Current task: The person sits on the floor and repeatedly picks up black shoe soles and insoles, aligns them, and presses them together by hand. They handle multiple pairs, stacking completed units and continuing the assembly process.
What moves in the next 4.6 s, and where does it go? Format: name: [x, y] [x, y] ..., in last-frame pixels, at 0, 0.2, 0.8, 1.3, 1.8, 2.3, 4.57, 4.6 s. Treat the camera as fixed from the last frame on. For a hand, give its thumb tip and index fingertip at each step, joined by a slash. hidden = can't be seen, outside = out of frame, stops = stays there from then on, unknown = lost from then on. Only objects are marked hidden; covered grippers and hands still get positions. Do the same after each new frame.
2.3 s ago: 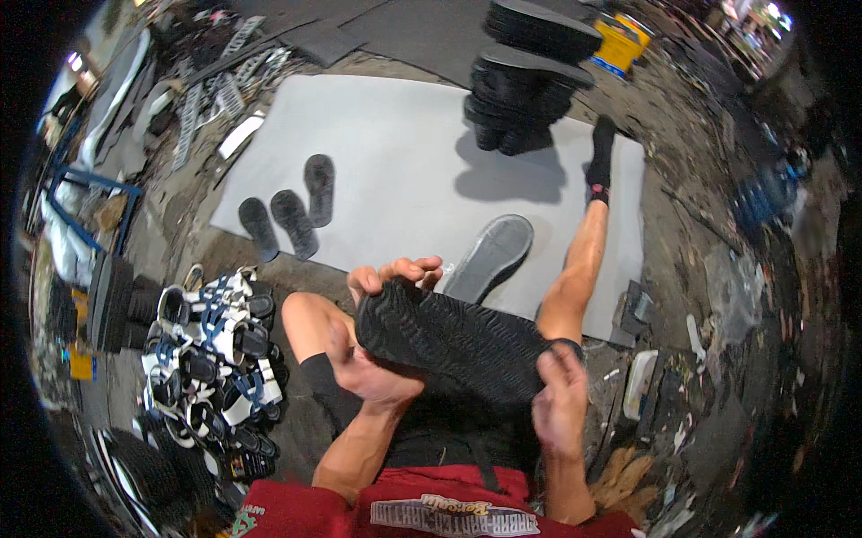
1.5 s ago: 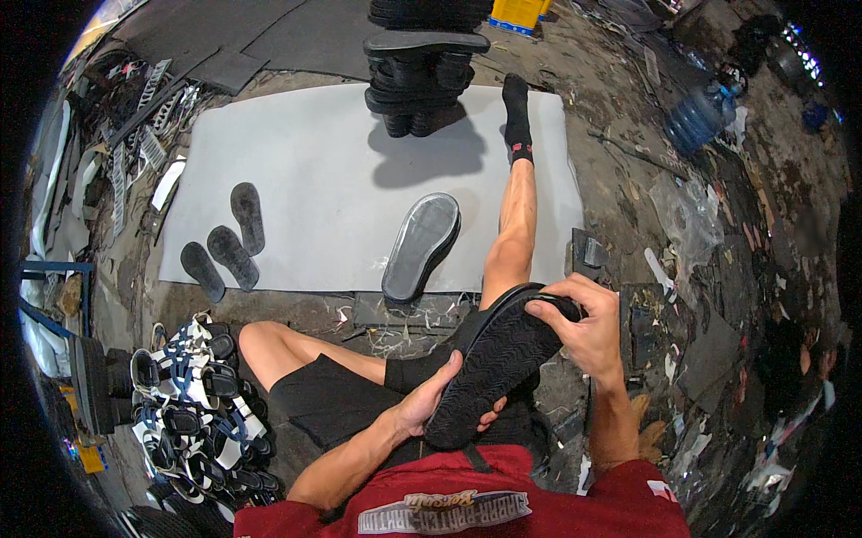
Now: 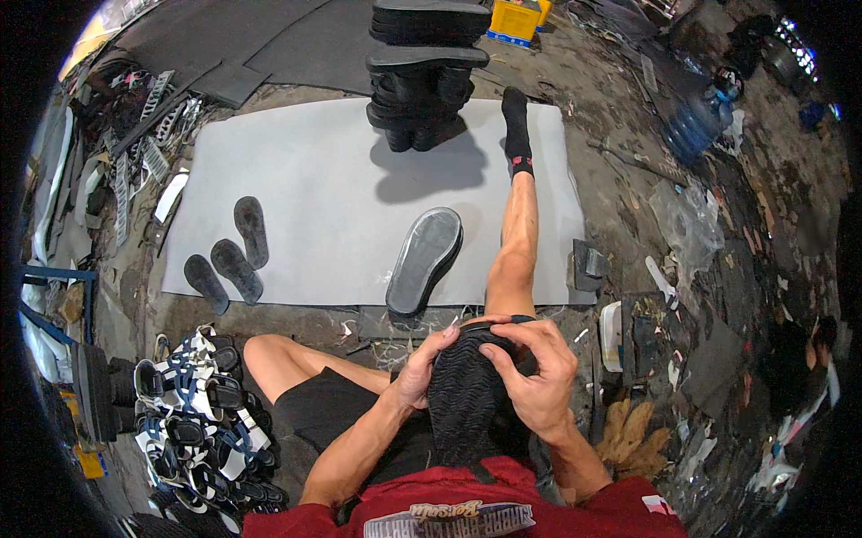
black treaded sole with foam midsole: [467, 390] [468, 394] [460, 398] [457, 384] [437, 384] [403, 312] [413, 54] [409, 55]
left hand: [453, 324]/[499, 322] [454, 328]/[496, 330] [450, 313]/[446, 333] [419, 332]/[430, 340] [386, 382]/[394, 369] [368, 363]/[357, 345] [374, 356]/[384, 368] [374, 357]/[384, 368]
right hand: [486, 349]/[500, 327] [488, 346]/[509, 320] [474, 318]/[473, 335] [490, 323]/[479, 336] [460, 392]/[459, 398] [449, 351]/[444, 358] [460, 79]/[438, 55] [459, 89]/[440, 65]

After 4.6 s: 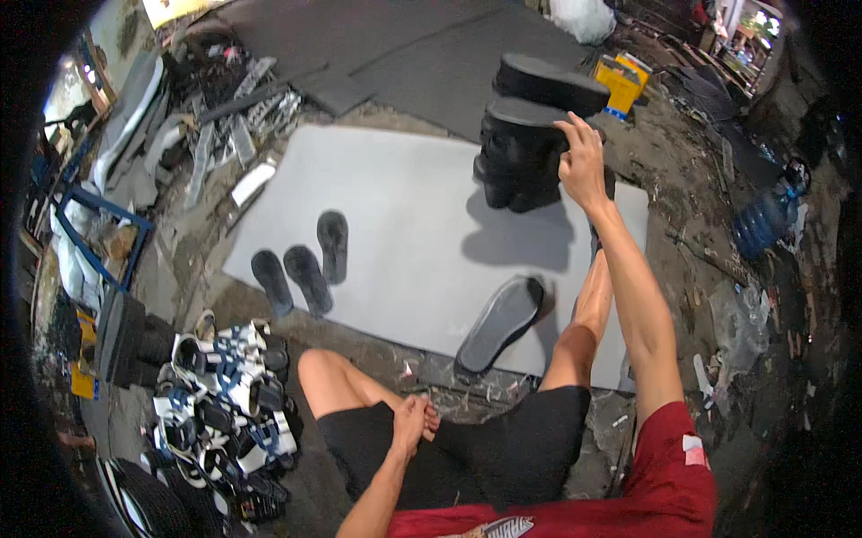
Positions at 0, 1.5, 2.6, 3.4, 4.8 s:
thin black treaded outsole: [333, 246] [508, 419] [561, 406] [477, 425] [478, 427]
thick black foam midsole: [500, 323] [500, 323] [449, 317] [447, 419] [445, 423]
left hand: [426, 394]/[432, 407] [488, 402]/[507, 396] [447, 342]/[422, 295] [413, 383]/[459, 324] [436, 376]/[470, 346]
right hand: [569, 159]/[556, 131] [547, 414]/[558, 395] [588, 390]/[545, 375] [455, 462]/[478, 420] [460, 454]/[478, 410]

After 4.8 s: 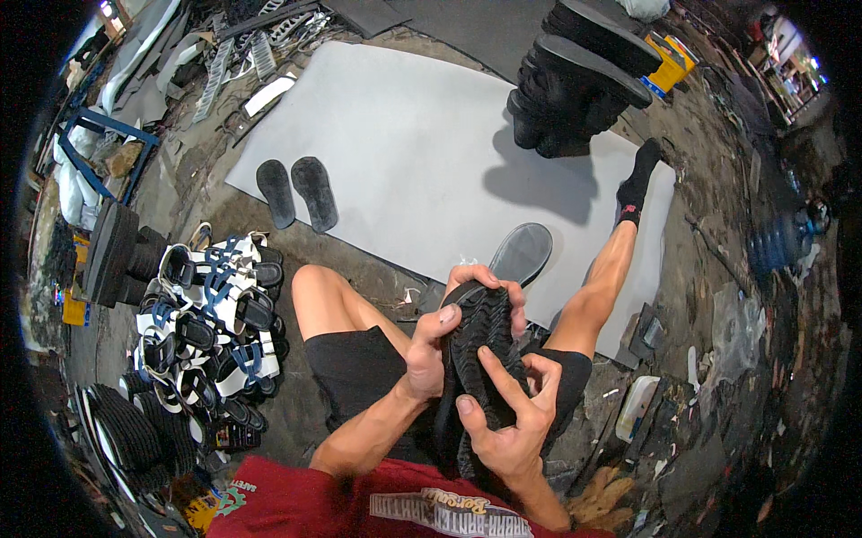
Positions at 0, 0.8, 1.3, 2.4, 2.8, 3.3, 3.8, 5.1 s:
thin black treaded outsole: [485, 374] [532, 372] [529, 407] [497, 403] [499, 402] [493, 404] [487, 396] [478, 329]
thick black foam midsole: [455, 363] [534, 366] [530, 397] [498, 395] [501, 399] [500, 400] [494, 397] [481, 330]
left hand: [452, 306]/[492, 279] [429, 314]/[488, 337] [502, 364]/[544, 424] [517, 325]/[551, 334] [515, 334]/[553, 339] [515, 362]/[543, 339] [513, 313]/[493, 336] [453, 312]/[455, 309]
right hand: [459, 402]/[486, 354] [622, 352]/[610, 344] [599, 357]/[605, 354] [540, 367]/[553, 354] [545, 361]/[556, 350] [552, 350]/[557, 350] [541, 325]/[520, 345] [531, 344]/[519, 340]

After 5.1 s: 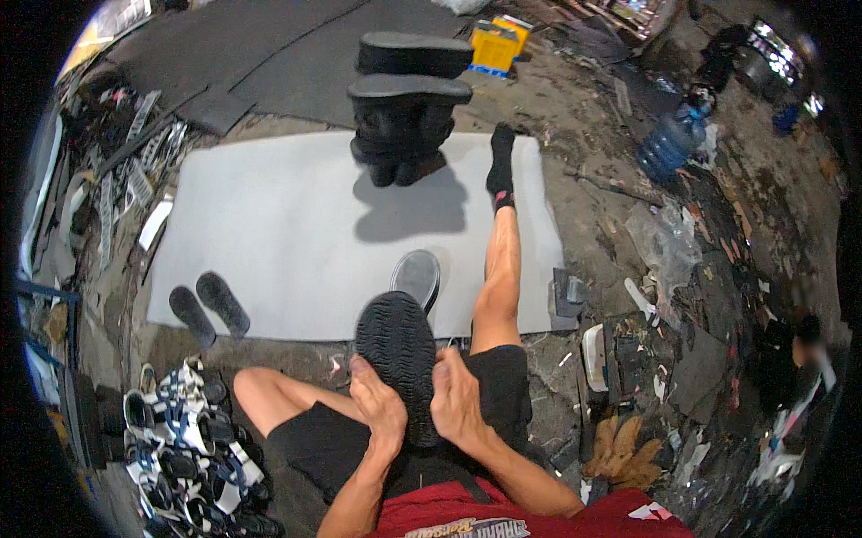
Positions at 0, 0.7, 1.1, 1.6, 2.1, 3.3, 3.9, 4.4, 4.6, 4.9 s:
thin black treaded outsole: [400, 366] [384, 323] [394, 316] [387, 324] [384, 42] [412, 88] stops
thick black foam midsole: [400, 366] [384, 323] [394, 316] [387, 324] [384, 31] [413, 78] stops
thin black treaded outsole: [222, 304] [222, 304] [222, 304] [222, 304] [222, 304] [231, 306] [372, 348] [427, 409] [455, 407] [466, 407]
left hand: [369, 361]/[375, 357] [370, 376]/[382, 377] [364, 366]/[371, 356] [360, 361]/[381, 377] [346, 381]/[367, 388] [242, 318]/[226, 327] [367, 355]/[357, 345] [421, 370]/[412, 362] [416, 350]/[413, 345] [407, 340]/[364, 323]
right hand: [446, 359]/[438, 359] [430, 351]/[422, 381] [428, 348]/[422, 366] [416, 348]/[416, 350] [442, 69]/[432, 39] [500, 256]/[510, 254] [425, 353]/[421, 309] [448, 424]/[424, 400] [465, 434]/[428, 407] [488, 393]/[444, 376]

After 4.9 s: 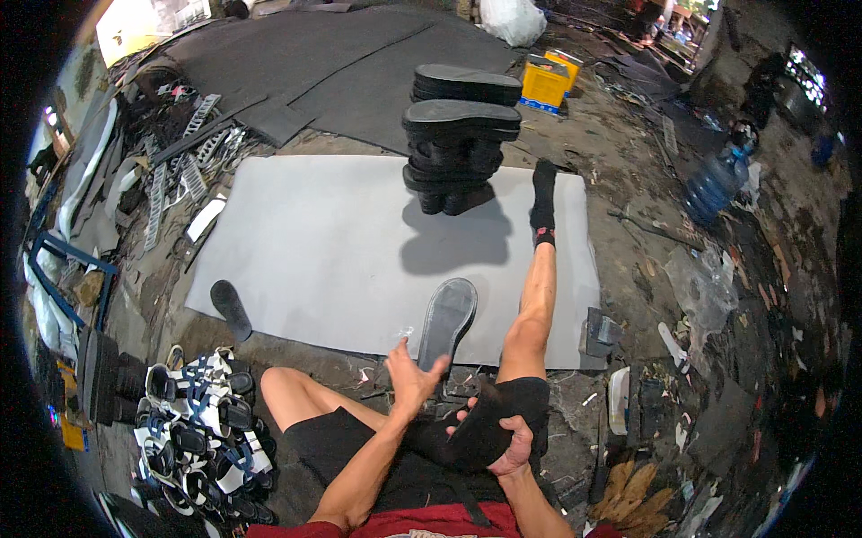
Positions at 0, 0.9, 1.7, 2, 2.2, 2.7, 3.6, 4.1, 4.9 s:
thin black treaded outsole: [482, 428] [479, 417] [482, 419] [499, 395] [491, 397] [473, 408] [441, 432] [407, 428] [377, 428]
thick black foam midsole: [446, 324] [420, 358] [406, 356] [380, 378] [374, 410] [378, 439] [380, 427] [357, 423] [360, 422]
thick black foam midsole: hidden [438, 367] [417, 390] stops
left hand: [438, 361]/[399, 340] [404, 405]/[375, 372] [359, 360]/[355, 338] [301, 348]/[327, 322] [314, 353]/[355, 345] [327, 381]/[351, 365] [355, 367]/[403, 313] [368, 385]/[418, 319] [389, 382]/[420, 341]
right hand: [507, 419]/[468, 398] [485, 396]/[443, 408] [488, 394]/[450, 397] [510, 382]/[461, 386] [498, 376]/[454, 377] [456, 403]/[450, 389] [447, 469]/[469, 417] [430, 468]/[449, 418] [428, 463]/[438, 414]

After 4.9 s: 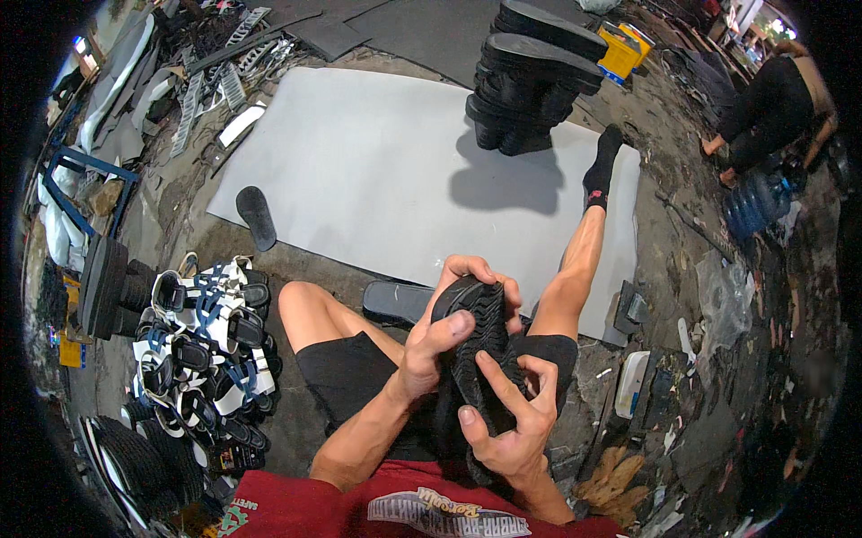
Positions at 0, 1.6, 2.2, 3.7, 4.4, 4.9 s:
thin black treaded outsole: [482, 370] [532, 396] [532, 392] [495, 397] [502, 398] [487, 393]
thick black foam midsole: [454, 360] [528, 387] [528, 384] [493, 391] [500, 395] [487, 393]
left hand: [451, 313]/[486, 273] [492, 369]/[536, 414] [488, 405]/[529, 429] [503, 334]/[546, 338] [500, 356]/[538, 352] [510, 314]/[504, 329]
right hand: [459, 412]/[482, 358] [604, 332]/[608, 329] [598, 332]/[603, 327] [541, 358]/[553, 344] [578, 336]/[543, 340] [531, 314]/[511, 337]

